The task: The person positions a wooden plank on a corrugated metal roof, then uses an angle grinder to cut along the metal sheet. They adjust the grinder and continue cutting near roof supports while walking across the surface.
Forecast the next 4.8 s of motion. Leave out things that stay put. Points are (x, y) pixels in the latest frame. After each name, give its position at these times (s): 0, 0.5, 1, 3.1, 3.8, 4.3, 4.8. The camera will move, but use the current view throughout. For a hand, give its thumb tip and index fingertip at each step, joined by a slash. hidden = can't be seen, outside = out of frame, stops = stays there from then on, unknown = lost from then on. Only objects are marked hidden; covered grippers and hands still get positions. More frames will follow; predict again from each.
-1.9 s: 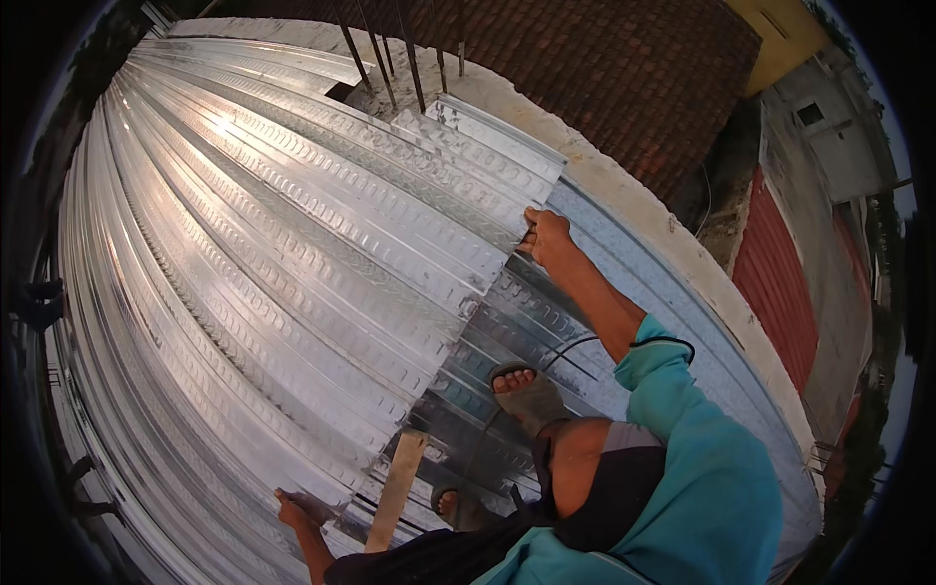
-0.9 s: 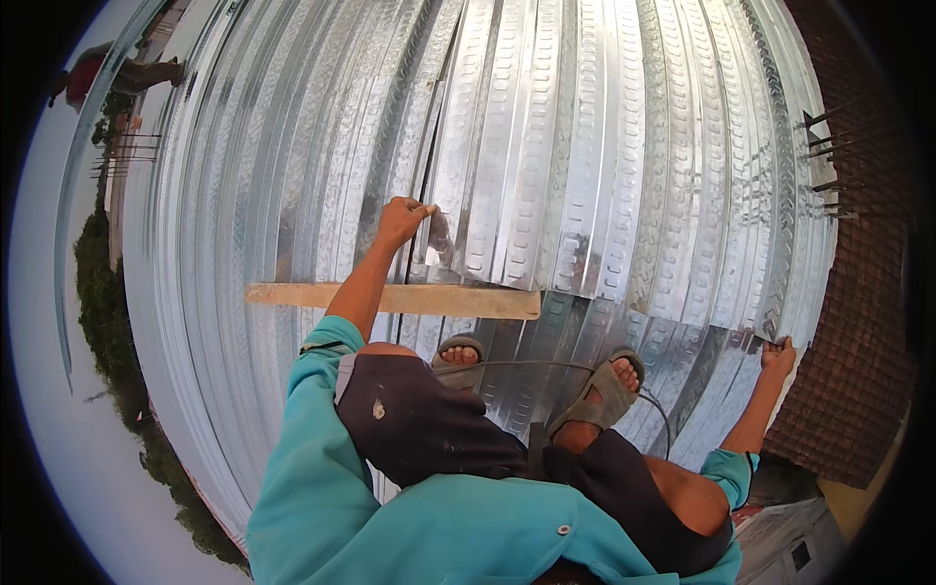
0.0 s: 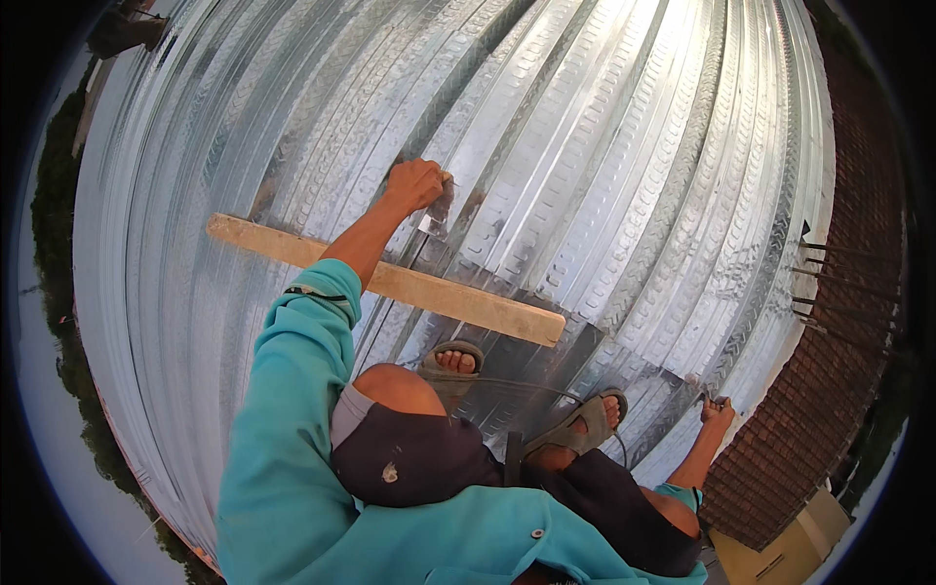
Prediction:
corrugated metal sheet with notch: (629, 183) (636, 191) (704, 185) (729, 163) (730, 176) (686, 192) (711, 182)
left hand: (445, 173)/(430, 182) (437, 168)/(427, 174) (448, 161)/(435, 144) (679, 227)/(671, 186) (685, 229)/(675, 193) unknown
right hand: (729, 397)/(722, 393) (718, 394)/(711, 390) (710, 384)/(698, 385) (714, 347)/(729, 358) (722, 343)/(736, 354) (720, 348)/(738, 355) (559, 403)/(577, 384)

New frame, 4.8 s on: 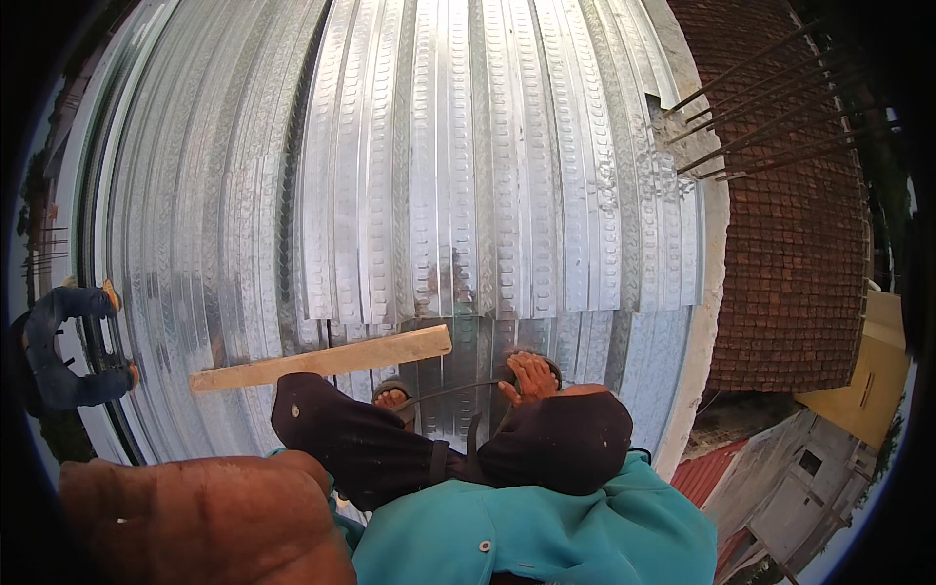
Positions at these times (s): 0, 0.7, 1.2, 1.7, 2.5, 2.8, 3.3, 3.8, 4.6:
right hand: (500, 389)/(507, 366) (501, 361)/(507, 344) (518, 393)/(523, 375) (508, 383)/(513, 366) (499, 378)/(498, 362) (492, 380)/(493, 371) (486, 389)/(493, 377) (492, 387)/(502, 371) outside

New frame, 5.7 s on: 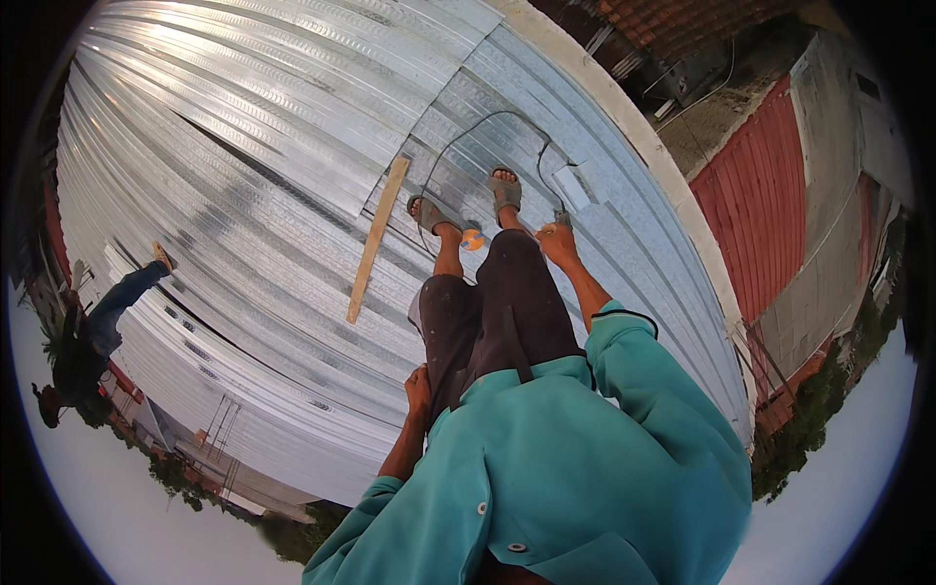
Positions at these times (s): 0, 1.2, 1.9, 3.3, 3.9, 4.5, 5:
corded angle grinder: (562, 221) (562, 221) (562, 221) (533, 244) (445, 224) (464, 226) (486, 240)
left hand: (424, 363)/(429, 362) (400, 391)/(404, 384) (438, 409)/(436, 406) (463, 278)/(460, 273) (451, 218)/(437, 201) (476, 287)/(466, 292) (452, 266)/(452, 271)
right hand: (534, 233)/(538, 232) (530, 280)/(536, 278) (556, 264)/(552, 259) (548, 258)/(553, 241) (457, 220)/(460, 213) (478, 216)/(484, 206) (499, 231)/(505, 214)

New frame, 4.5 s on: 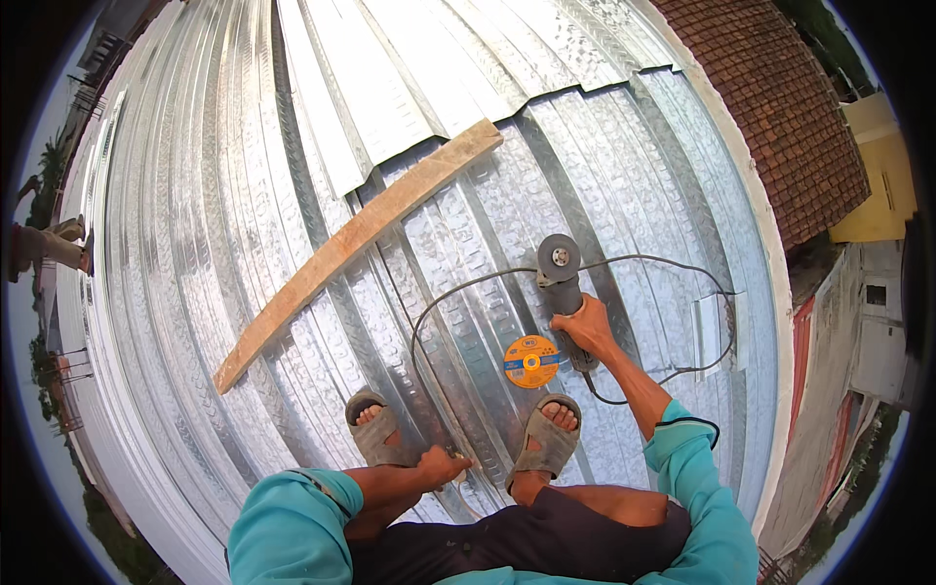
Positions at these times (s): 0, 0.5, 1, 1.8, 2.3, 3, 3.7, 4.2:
corded angle grinder: (566, 300) (609, 356) (618, 358) (645, 453) (645, 453) (645, 453) (604, 363) (710, 319)
cream extension cord socket: (459, 469) (452, 430) (471, 409) (505, 436) (508, 414) (438, 393) (458, 382) (428, 391)
left hand: (470, 462)/(442, 463) (444, 405)/(437, 415) (474, 368)/(468, 367) (526, 438)/(522, 382) (519, 420)/(505, 420) (449, 403)/(435, 378) (470, 389)/(470, 380) (639, 228)/(571, 133)
right hand: (555, 321)/(569, 309) (575, 369)/(592, 343) (579, 373)/(599, 349) (506, 345)/(506, 366) (552, 322)/(537, 343) (591, 301)/(570, 310) (585, 373)/(611, 349) (549, 262)/(588, 222)

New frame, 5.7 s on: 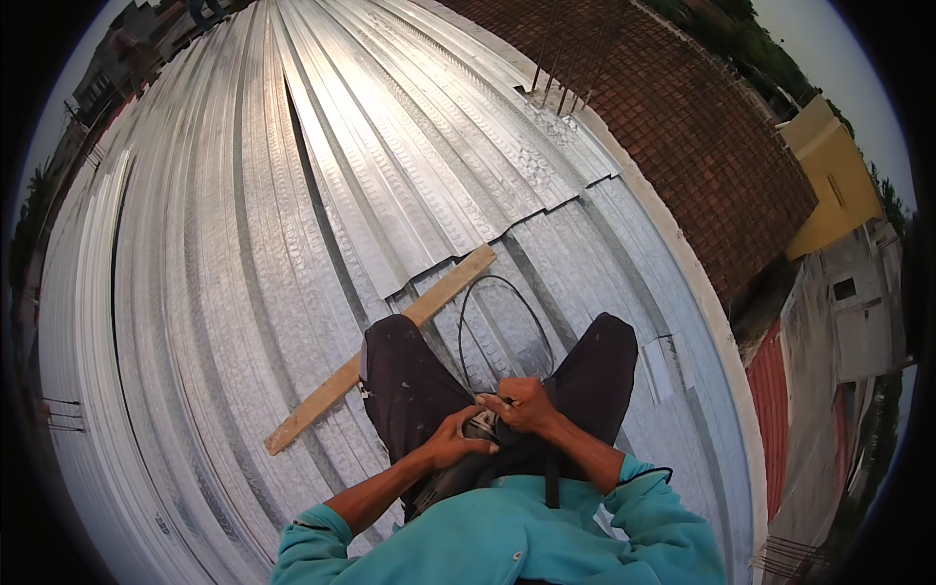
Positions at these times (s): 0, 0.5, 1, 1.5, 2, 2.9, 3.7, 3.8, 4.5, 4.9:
corded angle grinder: (471, 446) (503, 441) (506, 438) (500, 445) (496, 439) (511, 428) (529, 432) (529, 431) (542, 426) (549, 438)
left hand: (494, 449)/(494, 413) (494, 449)/(485, 410) (495, 453)/(487, 413) (506, 458)/(494, 425) (505, 464)/(495, 433) (507, 431)/(487, 413) (495, 391)/(484, 400) (495, 388)/(484, 401) (498, 366)/(497, 385) (502, 368)/(505, 387)
right hand: (483, 395)/(507, 399) (491, 391)/(506, 401) (498, 386)/(513, 408) (495, 404)/(512, 418) (492, 416)/(512, 425) (489, 405)/(505, 412) (496, 378)/(500, 398) (496, 377)/(499, 397) (507, 364)/(509, 384) (511, 364)/(507, 382)

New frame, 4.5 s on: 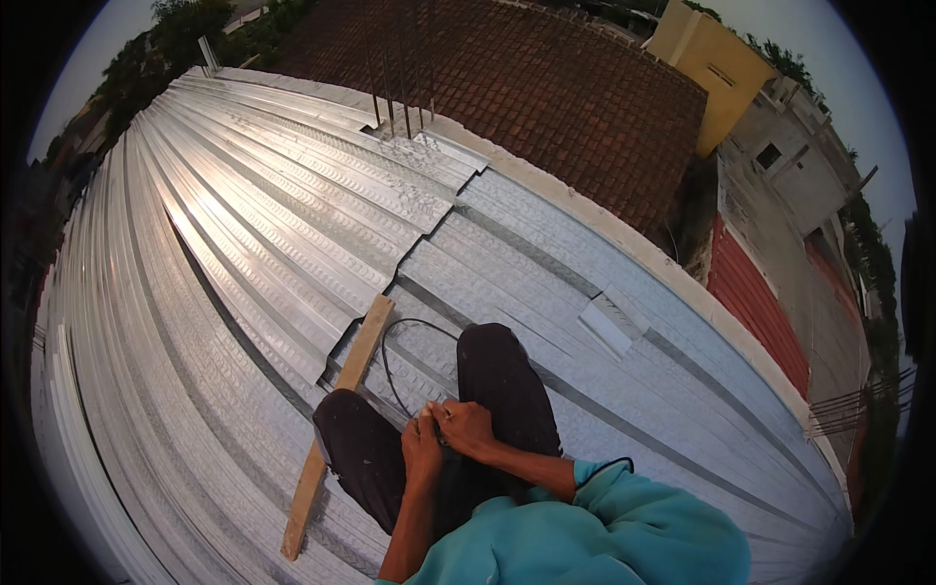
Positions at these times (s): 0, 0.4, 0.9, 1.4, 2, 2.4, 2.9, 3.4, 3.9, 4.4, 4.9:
left hand: (422, 410)/(434, 426) (429, 409)/(444, 424) (428, 405)/(442, 426) (426, 414)/(440, 435) (429, 413)/(446, 434) (426, 417)/(447, 433) (421, 415)/(437, 427) (408, 408)/(436, 421) (427, 413)/(434, 426) (423, 416)/(425, 427) (429, 429)/(427, 432)
right hand: (430, 404)/(445, 420) (437, 401)/(445, 417) (439, 402)/(447, 414) (433, 406)/(448, 421) (431, 409)/(454, 422) (450, 442)/(457, 422) (455, 443)/(462, 423) (444, 433)/(443, 423) (436, 410)/(435, 406) stops

